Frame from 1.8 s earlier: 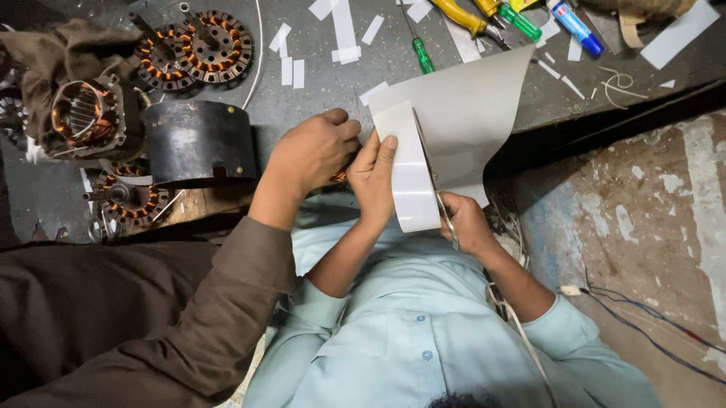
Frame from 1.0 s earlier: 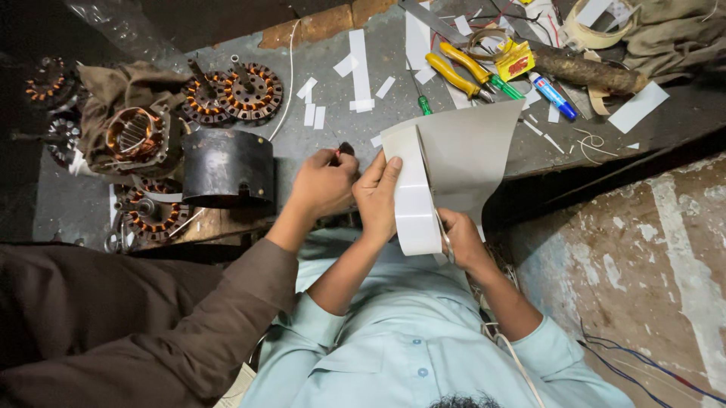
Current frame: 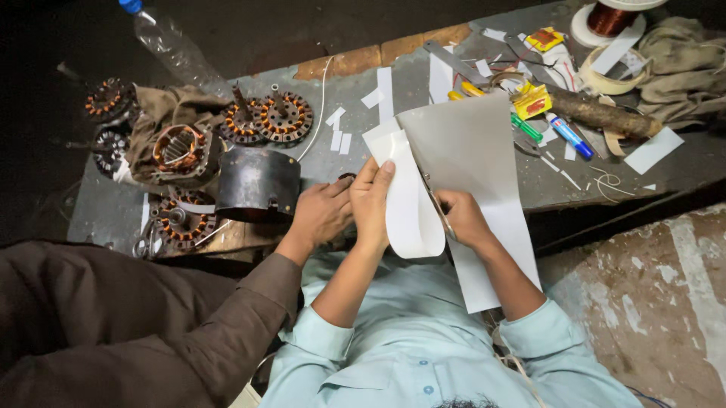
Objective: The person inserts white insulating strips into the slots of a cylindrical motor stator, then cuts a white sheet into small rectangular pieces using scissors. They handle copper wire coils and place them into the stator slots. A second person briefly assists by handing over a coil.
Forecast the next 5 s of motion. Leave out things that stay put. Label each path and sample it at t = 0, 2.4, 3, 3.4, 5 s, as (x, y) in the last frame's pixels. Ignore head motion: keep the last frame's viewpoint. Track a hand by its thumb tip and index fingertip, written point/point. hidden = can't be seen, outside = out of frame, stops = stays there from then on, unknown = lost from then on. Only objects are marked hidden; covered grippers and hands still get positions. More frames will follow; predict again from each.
white insulation strip: (408, 193) (415, 202) (412, 269) (431, 212) hidden
left hand: (391, 164)/(397, 151) (402, 228)/(406, 220) (438, 253)/(449, 231) (429, 234)/(426, 217) (331, 196)/(337, 190)

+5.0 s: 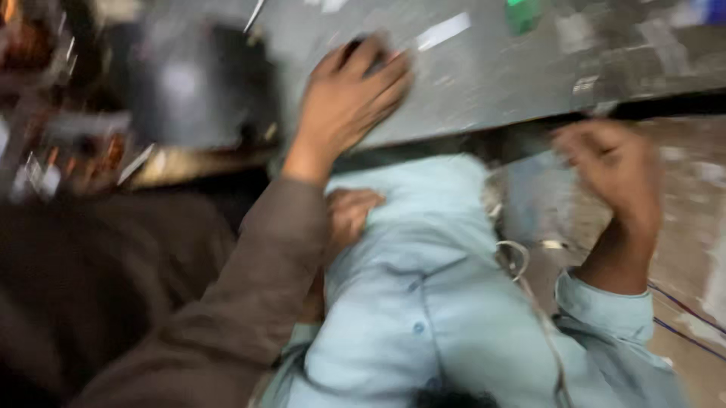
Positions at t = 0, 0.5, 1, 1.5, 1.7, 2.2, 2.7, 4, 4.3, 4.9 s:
large metal scissors: hidden (617, 51) (617, 51) (671, 32) (673, 80) (562, 109) (586, 95) (516, 156) (513, 147) (519, 156)
white insulation strip: hidden hidden (355, 209) (470, 171) (479, 165) (478, 160) (477, 158) (461, 131) (460, 129) (454, 129)
left hand: (376, 89)/(386, 80) (399, 102)/(418, 78) (408, 98)/(431, 69) (421, 95)/(439, 68) (432, 92)/(453, 65) (433, 93)/(458, 66) (431, 87)/(455, 62) (437, 139)/(436, 122) (439, 138)/(438, 121) (437, 135)/(435, 116)
right hand: (558, 156)/(552, 147) (351, 181)/(348, 175) (429, 210)/(417, 201) (634, 107)/(648, 84) (633, 128)/(663, 101) (512, 162)/(512, 150) (524, 141)/(520, 142) (519, 200)/(523, 196) (515, 191)/(519, 190) (522, 199)/(520, 191)

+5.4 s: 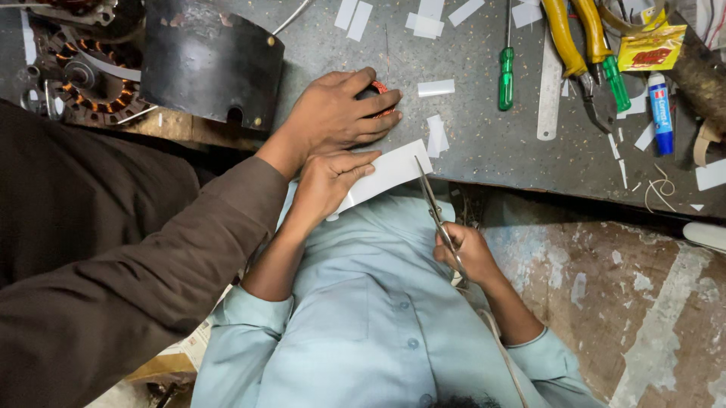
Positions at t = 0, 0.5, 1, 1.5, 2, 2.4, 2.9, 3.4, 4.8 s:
large metal scissors: (436, 212) (429, 204) (427, 210) (426, 210) (424, 201) (478, 184) (453, 183) (416, 226) (438, 214)
white insulation strip: (388, 173) (382, 173) (386, 173) (381, 173) (372, 176) (421, 225) (372, 234) (359, 251) (375, 238)
black cylindrical motor stator: (212, 67) (212, 67) (212, 67) (212, 67) (212, 67) (212, 67) (212, 67) (212, 67) (240, 84)
left hand: (372, 170)/(377, 155) (366, 172)/(372, 155) (377, 165)/(381, 148) (376, 165)/(381, 150) (368, 170)/(375, 154) (412, 222)/(421, 204) (337, 238)/(349, 213) (314, 144)/(331, 142) (363, 103)/(379, 98)
right hand: (437, 253)/(443, 250) (430, 243)/(436, 239) (432, 254)/(432, 247) (433, 250)/(437, 250) (425, 237)/(431, 235) (443, 213)/(449, 209) (424, 215)/(436, 211) (391, 254)/(403, 250) (409, 238)/(416, 238)

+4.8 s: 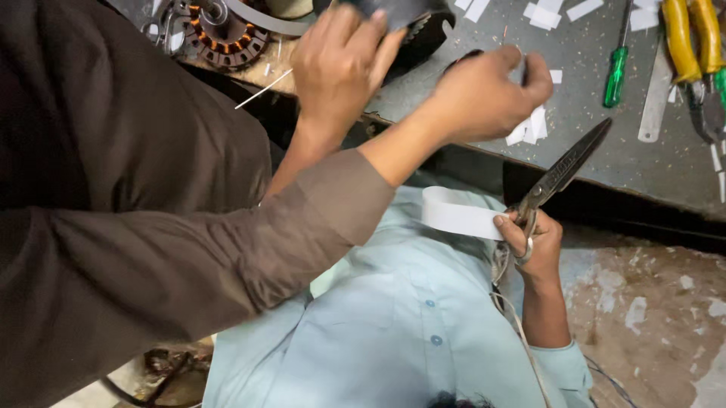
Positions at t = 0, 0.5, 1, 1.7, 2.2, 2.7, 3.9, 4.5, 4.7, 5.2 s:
large metal scissors: (535, 197) (539, 218) (539, 202) (540, 194) (537, 190) (560, 183) (509, 215) (509, 206) (507, 200) (503, 210)
white insulation strip: (459, 215) (460, 236) (462, 227) (462, 218) (458, 215) (490, 196) (494, 141) (492, 141) (485, 139) (493, 139)
black cylindrical motor stator: (397, 25) (402, 44) (408, 62) (407, 45) hidden hidden (379, 24) stops
right hand: (499, 218)/(504, 220) (502, 240)/(508, 238) (503, 229)/(508, 227) (503, 221)/(509, 219) (500, 216)/(506, 215) (520, 206)/(524, 207) (500, 255)/(503, 248) (501, 244)/(505, 240) (497, 234)/(503, 236) (496, 246)/(499, 243)

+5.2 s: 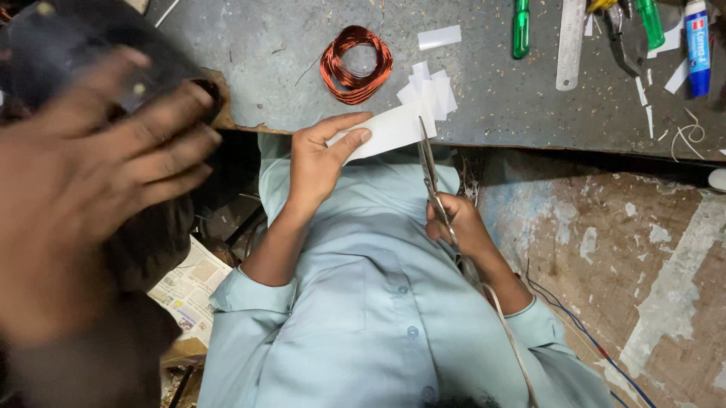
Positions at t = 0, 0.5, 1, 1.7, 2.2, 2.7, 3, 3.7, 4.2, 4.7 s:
large metal scissors: (431, 185) (432, 183) (429, 178) (428, 176) (428, 170) (425, 177) (424, 174) (423, 166) (477, 155) (424, 177)
white insulation strip: (388, 130) (385, 129) (377, 127) (391, 128) (385, 131) (393, 130) (393, 131) (382, 130) (412, 173) (393, 124)
left hand: (368, 134)/(367, 117) (366, 134)/(364, 117) (362, 130)/(359, 109) (383, 130)/(381, 111) (380, 131)/(378, 110) (395, 128)/(393, 104) (396, 129)/(394, 107) (388, 129)/(385, 108) (396, 175)/(401, 155) (382, 131)/(380, 106)
right hand: (431, 223)/(432, 220) (432, 222)/(436, 221) (427, 224)/(430, 217) (424, 219)/(431, 216) (422, 208)/(429, 207) (416, 222)/(423, 213) (415, 221)/(427, 211) (420, 204)/(427, 201) (440, 190)/(439, 191) (419, 224)/(426, 215)

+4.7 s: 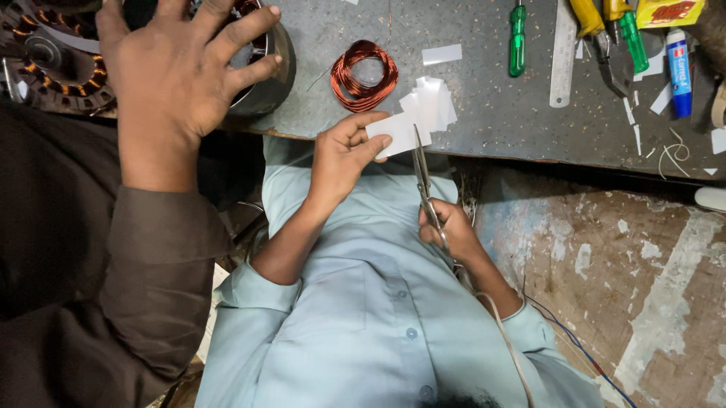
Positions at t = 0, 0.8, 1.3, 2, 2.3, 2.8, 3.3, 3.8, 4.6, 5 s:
large metal scissors: (424, 188) (423, 178) (422, 184) (454, 168) (478, 165) (426, 181) (425, 180) (421, 180) (457, 170) (457, 156)
white insulation strip: (397, 134) (388, 132) (402, 133) (418, 177) (420, 179) (404, 132) (393, 132) (405, 135) (460, 116) (444, 104)
left hand: (386, 139)/(385, 117) (383, 136)/(382, 114) (401, 137)/(401, 116) (417, 184)/(417, 149) (400, 174)/(404, 159) (384, 131)/(385, 112) (382, 128)/(382, 110) (397, 131)/(398, 112) (457, 110)/(460, 88) (446, 96)/(447, 69)
right hand: (418, 234)/(425, 225) (418, 217)/(425, 217) (414, 229)/(422, 219) (426, 204)/(429, 196) (443, 202)/(438, 197) (417, 226)/(426, 213) (425, 229)/(427, 220) (417, 224)/(422, 214) (440, 227)/(447, 200) (446, 202)/(448, 201)

